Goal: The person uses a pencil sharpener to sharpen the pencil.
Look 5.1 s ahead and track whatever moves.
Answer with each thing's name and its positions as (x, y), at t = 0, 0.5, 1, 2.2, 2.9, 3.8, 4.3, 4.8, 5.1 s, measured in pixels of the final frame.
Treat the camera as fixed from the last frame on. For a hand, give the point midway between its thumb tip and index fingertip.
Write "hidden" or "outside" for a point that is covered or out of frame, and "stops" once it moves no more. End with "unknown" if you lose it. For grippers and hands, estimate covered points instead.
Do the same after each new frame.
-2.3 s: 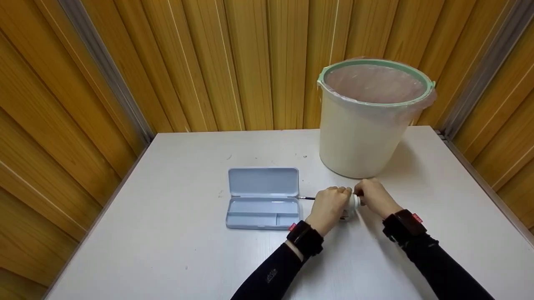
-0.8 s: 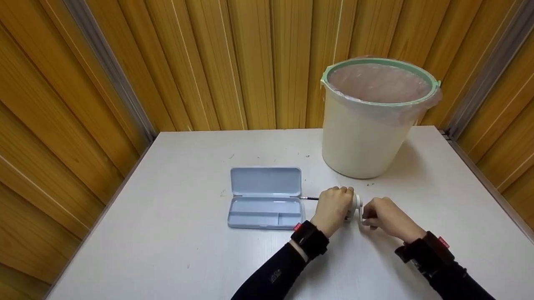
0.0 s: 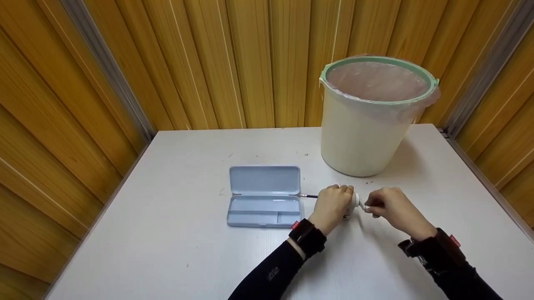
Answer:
right hand: (369, 214) (370, 207) (371, 201) (367, 188) (366, 188) (361, 195) unknown

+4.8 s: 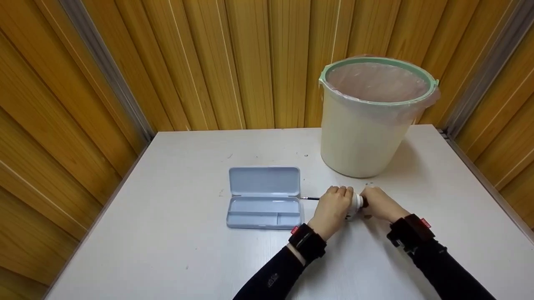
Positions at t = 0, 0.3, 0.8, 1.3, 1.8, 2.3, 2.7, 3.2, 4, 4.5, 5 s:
right hand: (366, 216) (366, 218) (366, 224) (373, 218) (373, 210) (372, 209) (372, 207) (368, 190) (364, 195) (364, 208) (365, 219)

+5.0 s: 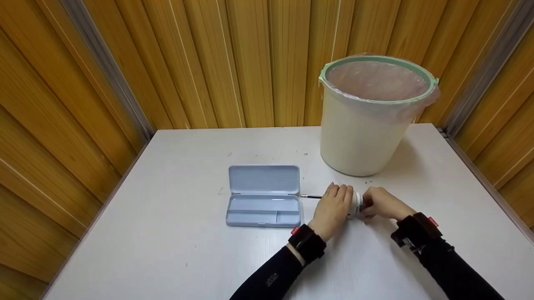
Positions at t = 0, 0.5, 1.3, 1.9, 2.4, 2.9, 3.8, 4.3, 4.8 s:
right hand: (364, 218) (367, 223) (373, 209) (370, 191) (367, 186) (365, 189) (366, 221) (369, 224) (371, 215)

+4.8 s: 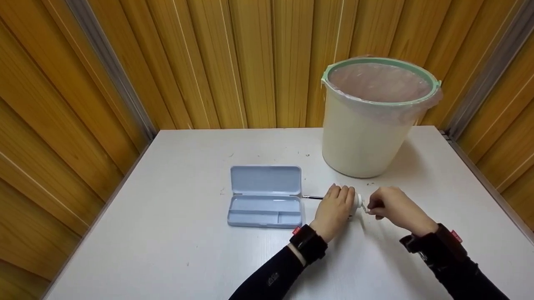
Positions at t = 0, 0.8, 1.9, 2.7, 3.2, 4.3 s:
right hand: (372, 216) (369, 188) (368, 224) (373, 216) (371, 190) (366, 216)

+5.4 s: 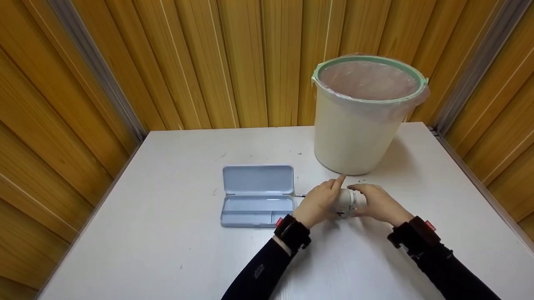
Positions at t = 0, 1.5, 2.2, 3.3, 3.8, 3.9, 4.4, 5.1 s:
white hand-crank pencil sharpener: (347, 203) (336, 202) stops
dark pencil: (307, 196) (311, 196) (296, 190) (280, 179) (267, 185) (263, 187) (255, 199) (257, 208)
left hand: (344, 197) (315, 201) (293, 193) (280, 187) (265, 192) (262, 194) (254, 204) (257, 209)
right hand: (353, 204) (332, 202) (332, 202) (331, 202) (331, 202) (331, 202) (332, 202) (326, 201)

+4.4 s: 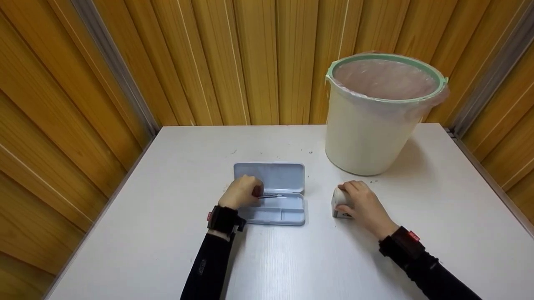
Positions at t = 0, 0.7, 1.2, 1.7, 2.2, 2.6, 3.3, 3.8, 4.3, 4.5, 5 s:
white hand-crank pencil sharpener: (346, 203) (346, 203) (349, 203) (349, 203) (349, 203) (349, 203) (349, 203) (347, 203) (345, 201) (341, 191) (340, 179)
light blue pencil case: (269, 194) (269, 194) (269, 194) (268, 192) (262, 187) stops
left hand: (264, 201) (267, 207) (272, 208) (262, 209) (247, 208) (246, 209) (298, 203) (319, 205) (319, 204) (323, 199) (337, 186)
right hand: (342, 202) (337, 201) (304, 210) (297, 211) (290, 208) (290, 205) (331, 194) (347, 202) (347, 199) (346, 189) (348, 176)

